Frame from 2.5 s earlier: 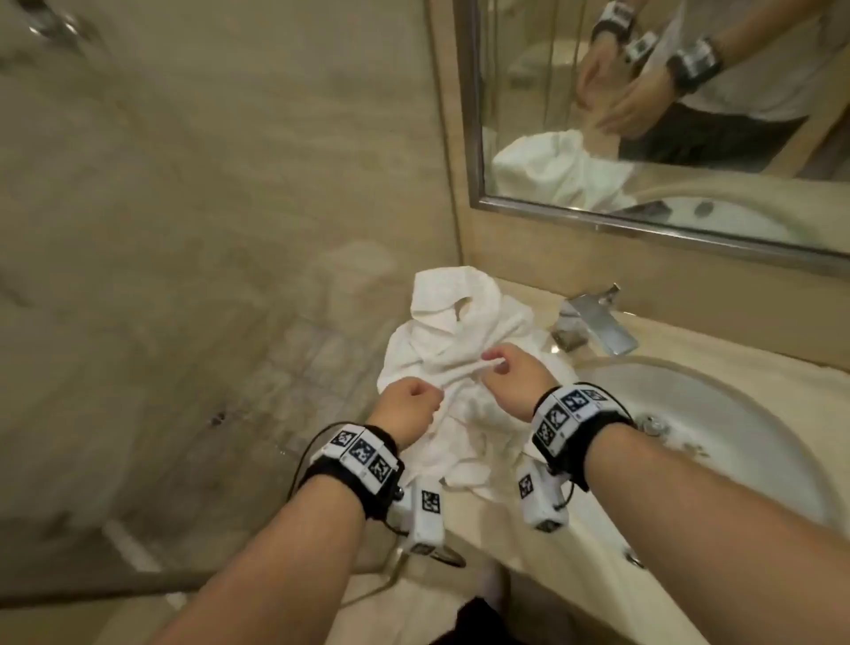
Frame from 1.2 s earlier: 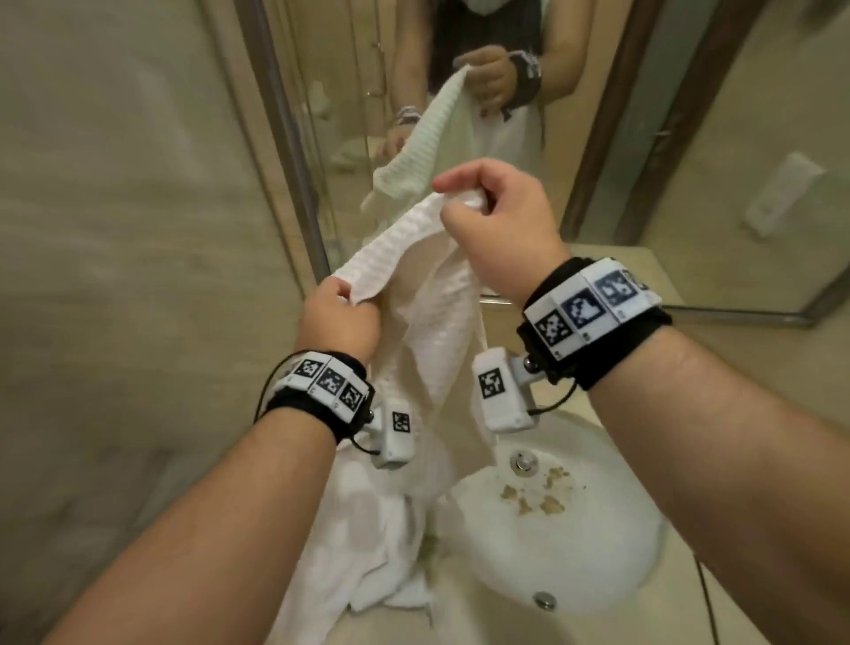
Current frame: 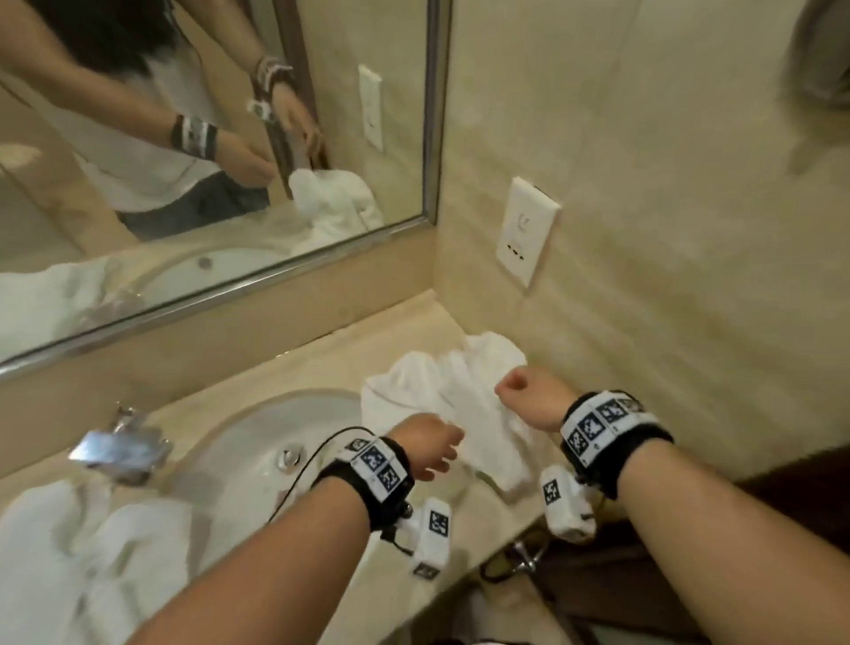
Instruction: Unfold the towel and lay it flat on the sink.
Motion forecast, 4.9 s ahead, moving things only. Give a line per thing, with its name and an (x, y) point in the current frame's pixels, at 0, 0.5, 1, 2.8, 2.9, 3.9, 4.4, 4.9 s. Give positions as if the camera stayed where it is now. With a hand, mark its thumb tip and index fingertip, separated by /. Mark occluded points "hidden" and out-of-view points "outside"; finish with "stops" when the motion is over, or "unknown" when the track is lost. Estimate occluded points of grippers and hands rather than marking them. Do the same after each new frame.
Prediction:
white waffle-textured hand towel: (458, 399) (442, 398) (463, 416) hidden (424, 464) (401, 389) (439, 426) (458, 440)
left hand: (462, 435)/(461, 446) (432, 434)/(437, 442) (402, 412)/(412, 432) unknown
right hand: (501, 391)/(506, 407) (457, 393)/(452, 381) (454, 473)/(455, 451) unknown

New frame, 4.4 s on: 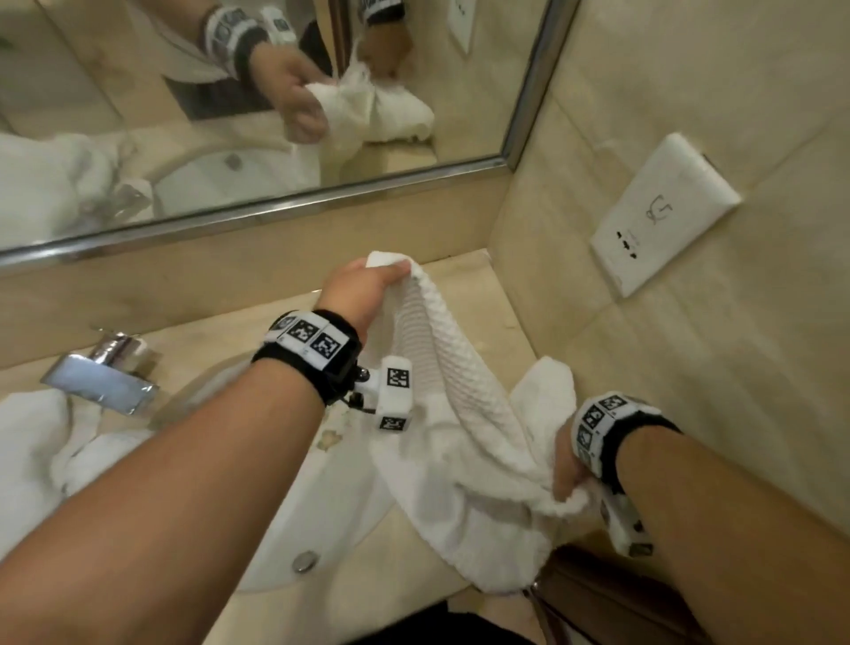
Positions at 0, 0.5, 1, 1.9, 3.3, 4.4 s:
white waffle-textured hand towel: (465, 446) (486, 475) (481, 397) (500, 358) (448, 396) (454, 452)
left hand: (409, 263)/(403, 266) (528, 305)/(517, 301) (435, 396)/(399, 367) (440, 262)/(441, 259) (463, 504)/(453, 510) (455, 553)/(442, 562)
right hand: (557, 499)/(575, 470) (470, 356)/(478, 334) (497, 239)/(509, 274) (532, 282)/(571, 241) (514, 514)/(551, 446) (528, 557)/(542, 485)

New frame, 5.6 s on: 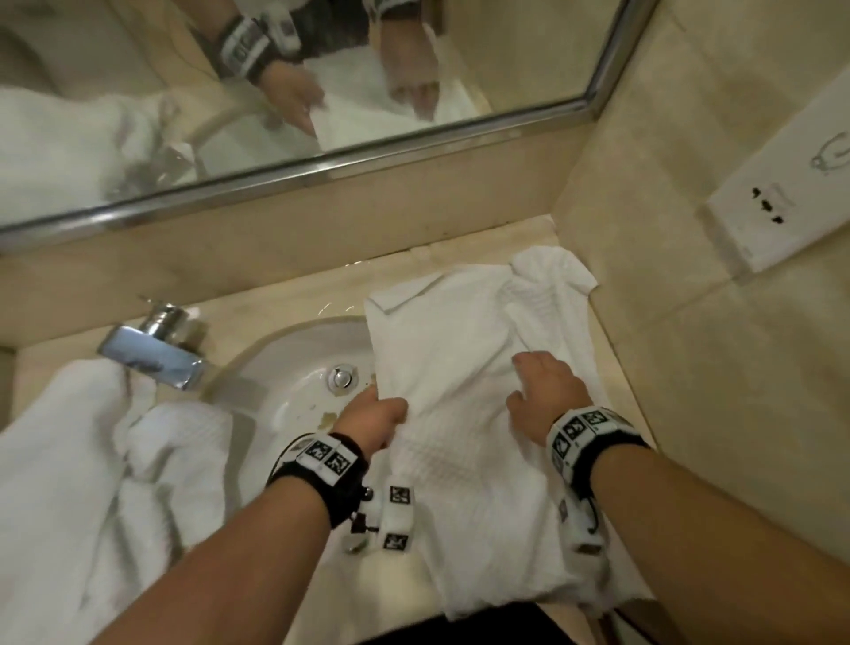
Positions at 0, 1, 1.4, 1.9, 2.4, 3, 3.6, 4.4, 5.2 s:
white waffle-textured hand towel: (471, 419) (460, 407) (476, 390) (515, 392) (500, 424) (492, 421) (487, 421) (495, 399) (499, 400)
left hand: (402, 417)/(410, 397) (347, 359)/(372, 349) (412, 294)/(416, 269) (491, 362)/(481, 366) (513, 467)/(487, 491) (415, 329)/(372, 350) (383, 331)/(382, 339) (411, 309)/(403, 327) (463, 424)/(449, 443)
right hand: (513, 390)/(517, 353) (465, 346)/(484, 319) (482, 298)/(481, 312) (548, 348)/(559, 368) (524, 303)/(553, 298) (513, 306)/(516, 298) (510, 294)/(513, 297) (528, 277)/(541, 290) (503, 445)/(528, 453)

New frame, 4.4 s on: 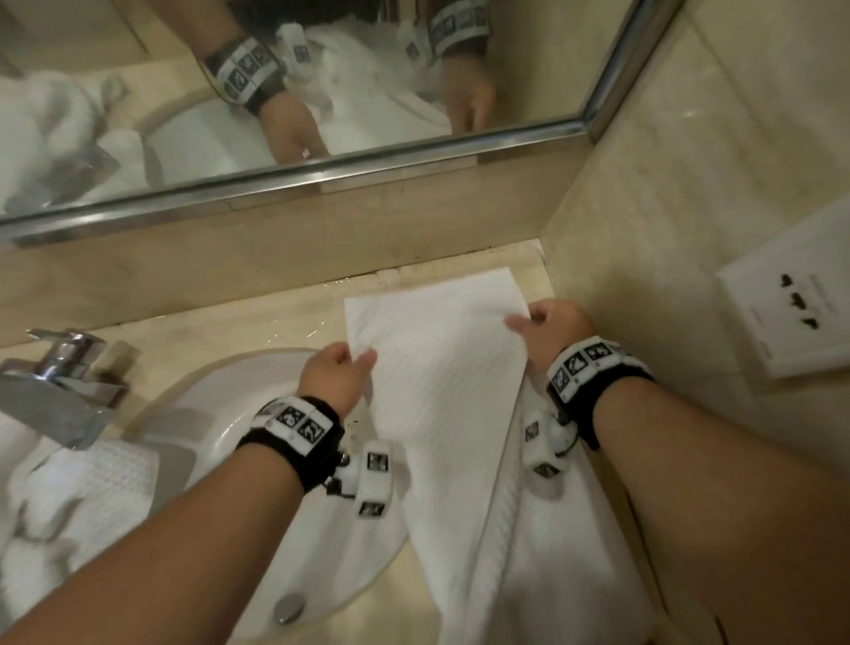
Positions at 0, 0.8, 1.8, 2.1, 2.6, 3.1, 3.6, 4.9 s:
white waffle-textured hand towel: (458, 459) (460, 463) (482, 487) (472, 473) (471, 471) (472, 460) (473, 464) outside
left hand: (370, 346)/(362, 364) (420, 485)/(402, 507) (432, 504)/(405, 526) (428, 484)/(408, 490) (430, 464)/(415, 479) (395, 388)/(377, 395) (395, 402)/(382, 411) outside
right hand: (508, 316)/(521, 333) (458, 523)/(487, 533) (607, 540)/(611, 527) (557, 463)/(577, 468) (554, 422)/(571, 411) (518, 380)/(547, 371) (528, 376)/(545, 336) outside

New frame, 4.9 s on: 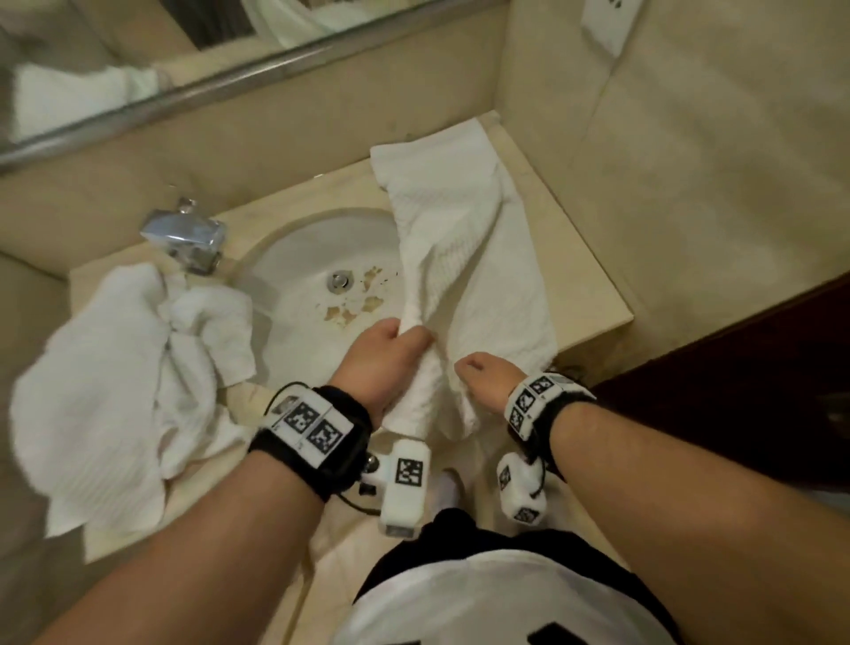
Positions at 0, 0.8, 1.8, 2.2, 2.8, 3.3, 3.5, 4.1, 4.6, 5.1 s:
white waffle-textured hand towel: (465, 266) (475, 286) (461, 283) (465, 275) (469, 264) (467, 267) (469, 267) (472, 269) (465, 230) (465, 233)
left hand: (433, 331)/(434, 341) (436, 353)/(407, 351) (415, 280)/(398, 291) (417, 252)/(414, 262) (417, 234)/(402, 260) (433, 313)/(419, 324) (428, 324)/(417, 330) (435, 309)/(422, 318) (419, 215)/(403, 226) (438, 326)/(422, 312)
right hand: (455, 360)/(454, 373) (554, 338)/(560, 338) (527, 236)/(533, 236) (505, 220)/(519, 219) (532, 199)/(534, 205) (523, 284)/(546, 284) (527, 287)/(542, 294) (528, 289)/(552, 289) (521, 194)/(541, 189) (528, 296)/(543, 328)

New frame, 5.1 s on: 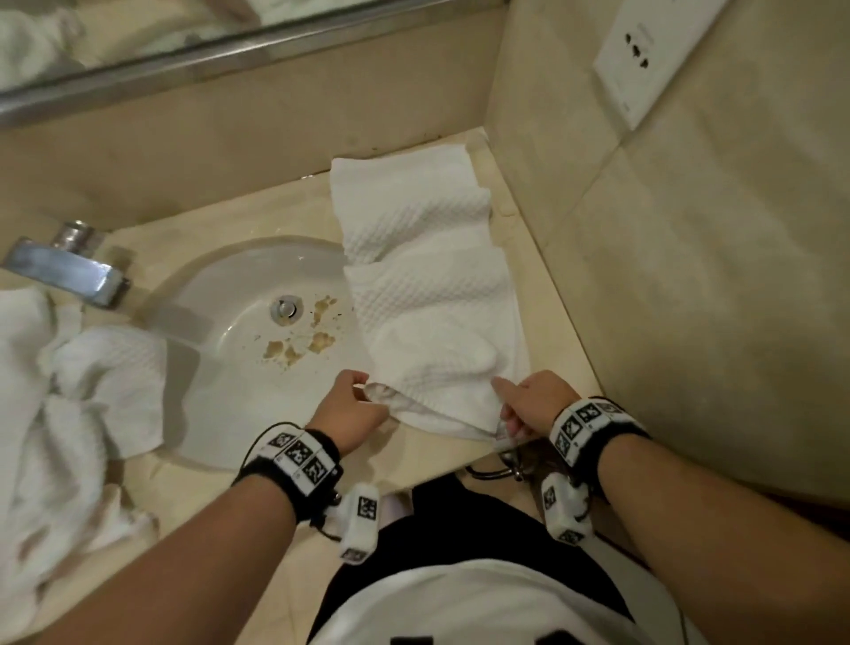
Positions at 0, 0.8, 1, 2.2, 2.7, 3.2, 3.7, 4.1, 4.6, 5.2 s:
white waffle-textured hand towel: (428, 293) (429, 302) (429, 302) (443, 325) (446, 332) (444, 338) (436, 333) (439, 335) (438, 322) (442, 325)
left hand: (384, 406)/(369, 383) (400, 401)/(382, 406) (399, 405)/(383, 416) (426, 514)/(411, 511) (453, 510)/(414, 511) (449, 499)/(416, 492) (413, 410)/(400, 430) (397, 420)/(374, 421) (400, 386)/(379, 390) (387, 302)/(352, 314)
right hand: (493, 380)/(505, 418) (487, 417)/(505, 437) (487, 414)/(509, 442) (529, 429)/(546, 437) (545, 413)/(555, 425) (560, 433)/(572, 441) (558, 437)/(569, 443) (569, 470)/(581, 468) (496, 330)/(517, 329) (493, 282)/(521, 277)

